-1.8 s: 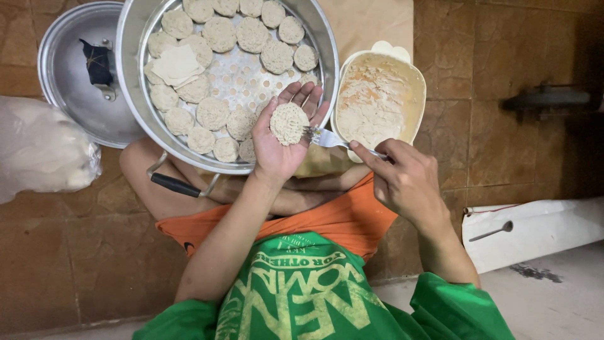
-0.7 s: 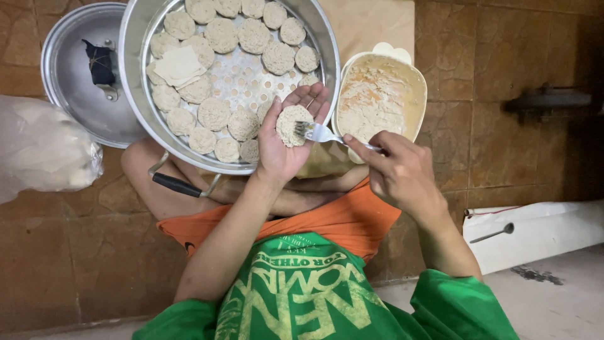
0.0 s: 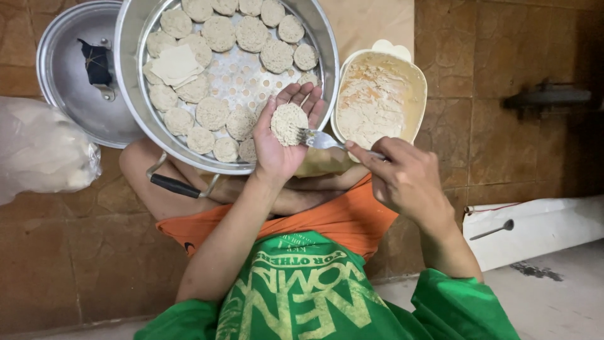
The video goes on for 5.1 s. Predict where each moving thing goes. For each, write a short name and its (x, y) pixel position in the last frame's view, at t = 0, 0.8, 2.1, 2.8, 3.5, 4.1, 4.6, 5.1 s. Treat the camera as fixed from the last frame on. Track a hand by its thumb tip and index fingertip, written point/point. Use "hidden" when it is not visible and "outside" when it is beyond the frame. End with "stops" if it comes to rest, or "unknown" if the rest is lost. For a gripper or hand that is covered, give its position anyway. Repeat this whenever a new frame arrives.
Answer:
metal fork: (339, 145) (337, 138) (342, 147) (316, 153) (316, 144) (341, 138) (347, 137) (339, 137)
left hand: (274, 97)/(296, 86) (279, 101)/(298, 86) (271, 106)/(298, 78) (262, 102)/(297, 79) (265, 100)/(291, 79) (284, 105)/(305, 76) (285, 103)/(301, 79) (281, 100)/(302, 80)
right hand: (383, 160)/(351, 154) (379, 155)/(347, 145) (384, 162)/(354, 153) (358, 166)/(328, 157) (359, 157)/(325, 143) (385, 151)/(352, 141) (392, 151)/(358, 138) (381, 152)/(349, 143)

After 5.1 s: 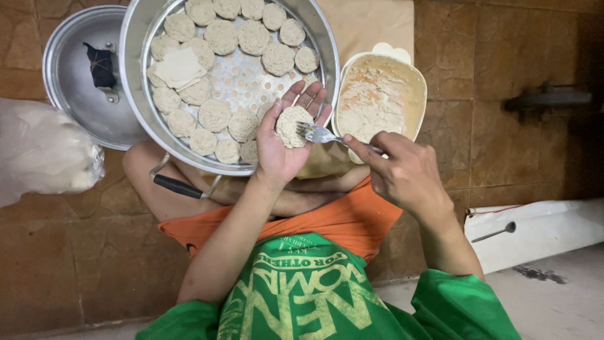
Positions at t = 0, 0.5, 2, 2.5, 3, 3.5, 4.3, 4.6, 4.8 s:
metal fork: (338, 139) (329, 141) (347, 142) (344, 143) (347, 139) (344, 143) (340, 150) (345, 147) (367, 144)
left hand: (280, 102)/(302, 82) (279, 101)/(300, 82) (269, 100)/(291, 75) (266, 100)/(289, 75) (274, 106)/(301, 83) (271, 102)/(295, 84) (269, 103)/(285, 80) (277, 108)/(299, 85) (271, 103)/(293, 83)
right hand: (380, 153)/(348, 144) (369, 152)/(339, 146) (389, 158)/(358, 148) (384, 157)/(352, 147) (387, 152)/(358, 143) (386, 158)/(355, 147) (380, 164)/(350, 154) (390, 161)/(356, 149) (407, 161)/(378, 148)

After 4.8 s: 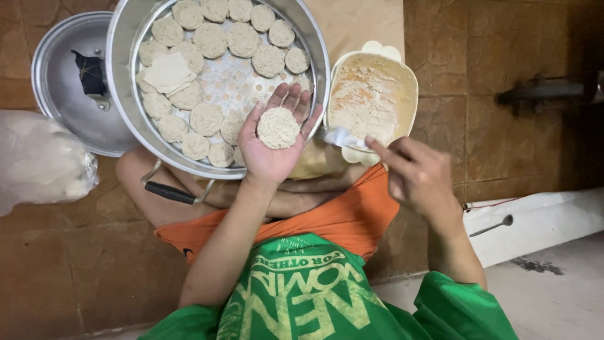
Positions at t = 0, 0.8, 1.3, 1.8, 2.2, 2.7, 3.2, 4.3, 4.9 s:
metal fork: (359, 143) (366, 112) (390, 121) (380, 116) (378, 110) (373, 111) (378, 111) (328, 131) (326, 133)
right hand: (399, 159)/(370, 147) (383, 120)/(384, 122) (409, 123)/(414, 132) (396, 117)/(403, 121) (393, 108)/(392, 110) (389, 112)/(387, 114) (394, 118)/(390, 116) (358, 135)/(333, 130) (357, 142)/(332, 135)

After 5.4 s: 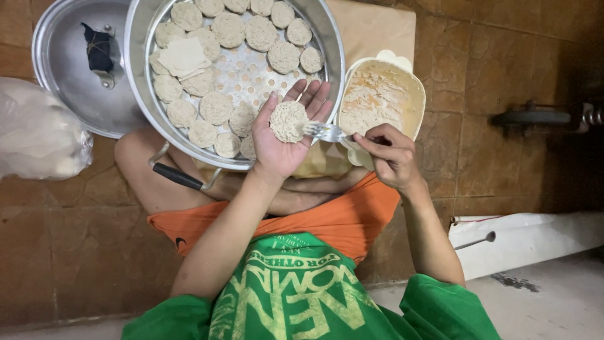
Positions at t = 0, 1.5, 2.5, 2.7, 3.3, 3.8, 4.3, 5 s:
left hand: (275, 93)/(303, 81) (288, 105)/(304, 85) (287, 99)/(310, 87) stops
right hand: (376, 144)/(356, 138) (377, 153)/(348, 144) (385, 154)/(350, 144) (390, 154)/(361, 144) (390, 155)/(354, 145) (394, 157)/(361, 144) (391, 156)/(361, 148) (386, 156)/(355, 146)

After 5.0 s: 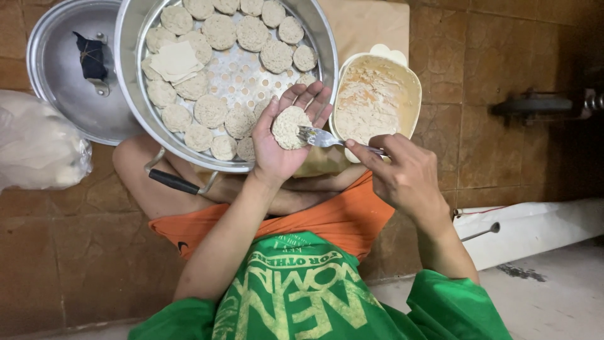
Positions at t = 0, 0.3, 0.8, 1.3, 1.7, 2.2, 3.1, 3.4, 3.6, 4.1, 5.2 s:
metal fork: (340, 143) (336, 143) (351, 143) (354, 136) (354, 143) (358, 134) (337, 130) (349, 130) (346, 131) (331, 137) (349, 140)
left hand: (278, 100)/(302, 86) (283, 103)/(300, 85) (279, 101)/(297, 83) (282, 98)/(314, 87) (284, 102)/(305, 82) (288, 98)/(321, 87) (288, 103)/(310, 93) (274, 98)/(302, 88) (283, 104)/(305, 81) stops
right hand: (383, 153)/(351, 146) (377, 153)/(345, 147) (394, 159)/(361, 147) (393, 150)/(363, 140) (394, 157)/(366, 147) (400, 151)/(368, 137) (370, 152)/(345, 138) (381, 154)/(359, 138) (376, 152)/(354, 138) (363, 157)/(338, 143) (383, 158)/(360, 145)

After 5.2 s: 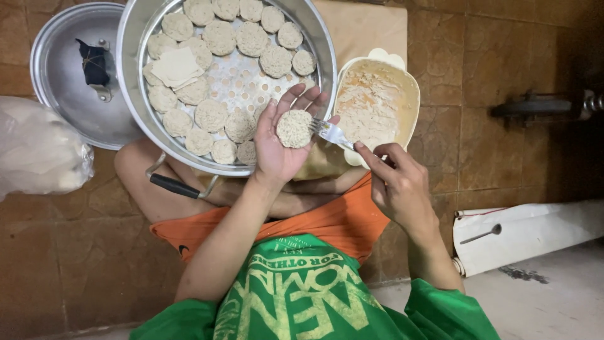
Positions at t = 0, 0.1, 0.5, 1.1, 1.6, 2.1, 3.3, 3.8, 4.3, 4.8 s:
metal fork: (347, 144) (344, 142) (343, 144) (343, 149) (326, 149) (338, 146) (343, 147) (383, 122) (380, 117) (382, 113)
round beige filling patty: (294, 128) (294, 128) (291, 127) (286, 128) (290, 131) (289, 130) (290, 132) (252, 112) (270, 124) (270, 125)
left hand: (274, 103)/(300, 85) (280, 105)/(301, 85) (279, 102)/(298, 80) (276, 106)/(294, 86) (278, 105)/(298, 90) (277, 108)/(296, 89) (281, 111)/(297, 89) (237, 92)/(245, 64) (248, 99)/(274, 81) (246, 102)/(272, 86)
right hand: (381, 161)/(358, 149) (379, 158)/(355, 146) (375, 159)/(353, 148) (378, 163)/(353, 152) (361, 163)/(336, 154) (375, 162)/(349, 151) (381, 160)/(354, 151) (406, 137)/(391, 123) (395, 124)/(390, 124) (397, 116)/(400, 121)

